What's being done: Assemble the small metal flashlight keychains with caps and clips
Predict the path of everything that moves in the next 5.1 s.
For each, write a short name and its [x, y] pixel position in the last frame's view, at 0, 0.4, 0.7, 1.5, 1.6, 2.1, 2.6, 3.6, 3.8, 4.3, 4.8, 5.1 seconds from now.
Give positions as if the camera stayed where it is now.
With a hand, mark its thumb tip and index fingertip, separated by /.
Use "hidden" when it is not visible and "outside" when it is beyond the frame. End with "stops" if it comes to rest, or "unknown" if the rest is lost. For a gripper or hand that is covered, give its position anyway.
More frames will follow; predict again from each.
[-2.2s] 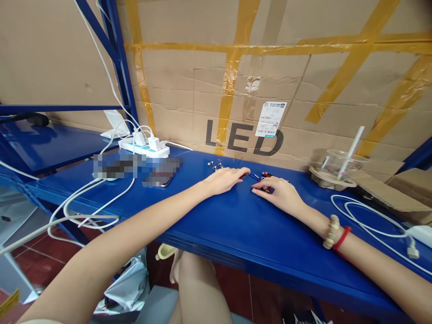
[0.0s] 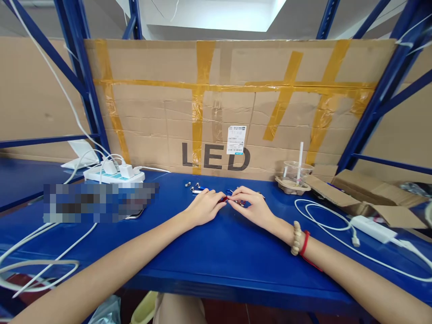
left hand: [226, 202]/[225, 202] [221, 197]/[220, 194] [219, 198]/[219, 194] [221, 200]/[221, 197] [222, 201]/[221, 197] [222, 201]/[221, 199] [223, 202]/[223, 200] [204, 191]/[206, 186] [199, 194]/[199, 186] [191, 193]/[192, 186] [183, 191]/[188, 185] [183, 189]/[188, 185]
right hand: [231, 201]/[228, 200] [235, 200]/[233, 194] [235, 202]/[234, 202] [233, 204]/[231, 205] [232, 204]/[231, 205] [232, 203]/[231, 205] [231, 200]/[227, 198] [240, 190]/[237, 193] [241, 190]/[238, 193] [238, 193]/[236, 197] stops

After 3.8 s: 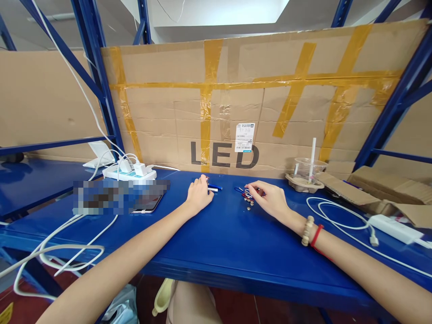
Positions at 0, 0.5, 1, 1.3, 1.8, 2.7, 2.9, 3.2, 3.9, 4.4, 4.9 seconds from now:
red metal flashlight body: hidden hidden hidden hidden hidden [218, 186] [227, 192] [228, 192] [234, 197] stops
left hand: [208, 190]/[208, 183] [200, 189]/[202, 183] [193, 188]/[198, 182] [193, 186]/[197, 182] [194, 184]/[199, 181] [223, 188]/[220, 187] [233, 192]/[229, 195] [236, 195]/[231, 196] [238, 199]/[233, 202] stops
right hand: [250, 187]/[247, 189] [247, 190]/[246, 193] [247, 190]/[245, 194] [247, 190]/[245, 194] [247, 191]/[245, 195] [242, 197]/[239, 194] [239, 202]/[235, 195] [239, 202]/[237, 198] [236, 206]/[238, 203] [236, 207]/[240, 206] [235, 208]/[239, 207]

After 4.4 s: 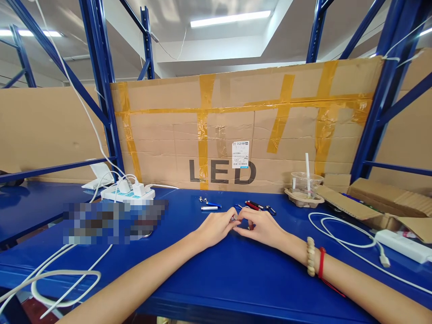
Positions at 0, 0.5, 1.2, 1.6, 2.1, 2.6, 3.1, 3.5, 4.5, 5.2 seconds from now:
right hand: [236, 227]/[240, 226] [235, 228]/[239, 227] [236, 232]/[239, 233] [236, 230]/[237, 232] [237, 228]/[236, 230] [236, 230]/[232, 229] [236, 235]/[234, 233] [236, 235]/[236, 232] [237, 228]/[237, 227] [239, 219]/[238, 219]

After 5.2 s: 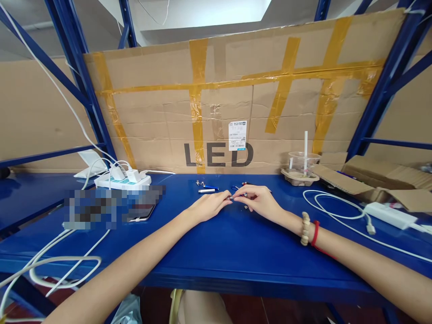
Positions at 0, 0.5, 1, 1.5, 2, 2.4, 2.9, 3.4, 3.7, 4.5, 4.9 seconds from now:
left hand: [231, 201]/[229, 202] [231, 202]/[231, 199] [232, 203]/[231, 200] [232, 199]/[232, 199] [232, 198]/[234, 196] [233, 202]/[230, 205] [233, 199]/[236, 198] [232, 195]/[235, 194] [234, 199]/[237, 198] [232, 203]/[231, 206] [233, 202]/[233, 203]
right hand: [235, 199]/[234, 199] [234, 200]/[234, 197] [234, 203]/[234, 197] [234, 200]/[236, 197] [235, 200]/[239, 201] [235, 205]/[239, 206] [233, 200]/[237, 204] [238, 197]/[235, 193] [242, 197]/[236, 196] [238, 202]/[241, 207] [235, 201]/[242, 207]

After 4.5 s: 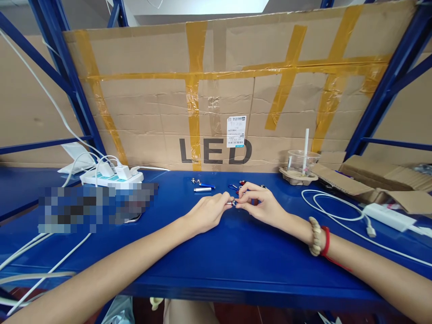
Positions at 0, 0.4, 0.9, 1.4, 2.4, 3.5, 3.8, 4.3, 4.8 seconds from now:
silver end cap with clip: [234, 203] [234, 202] [233, 196] [230, 195] [232, 198] [233, 200] stops
left hand: [229, 203]/[229, 207] [230, 203]/[230, 204] [230, 199]/[234, 196] [228, 197]/[232, 195] [227, 200]/[231, 199] [228, 201]/[231, 201] stops
right hand: [236, 204]/[239, 208] [233, 202]/[240, 208] [233, 196]/[239, 203] [231, 195]/[236, 199] [233, 201]/[233, 200] [234, 202]/[236, 203] [234, 202]/[236, 204] [234, 205]/[239, 206] [234, 207]/[240, 208]

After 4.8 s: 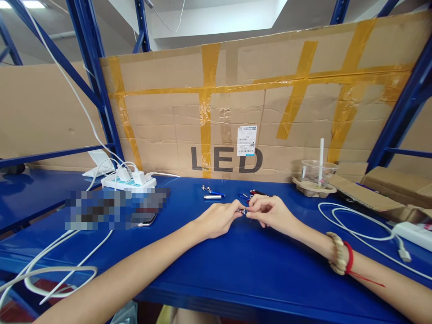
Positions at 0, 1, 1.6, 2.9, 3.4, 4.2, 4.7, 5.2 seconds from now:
red metal flashlight body: [241, 211] [236, 207] [232, 201] [234, 205] [236, 208] [238, 208] [229, 206] [230, 208]
left hand: [240, 214]/[243, 213] [239, 210]/[242, 208] [236, 203]/[236, 203] [239, 210]/[235, 205] [241, 211]/[236, 210] [241, 211]/[237, 213] [233, 208]/[230, 210] [233, 211]/[231, 212]
right hand: [246, 217]/[252, 218] [241, 209]/[239, 206] [243, 218]/[248, 216] [241, 229]/[240, 224] [240, 226]/[243, 224] [242, 211]/[241, 210] [241, 218]/[238, 214] [241, 218]/[239, 216]

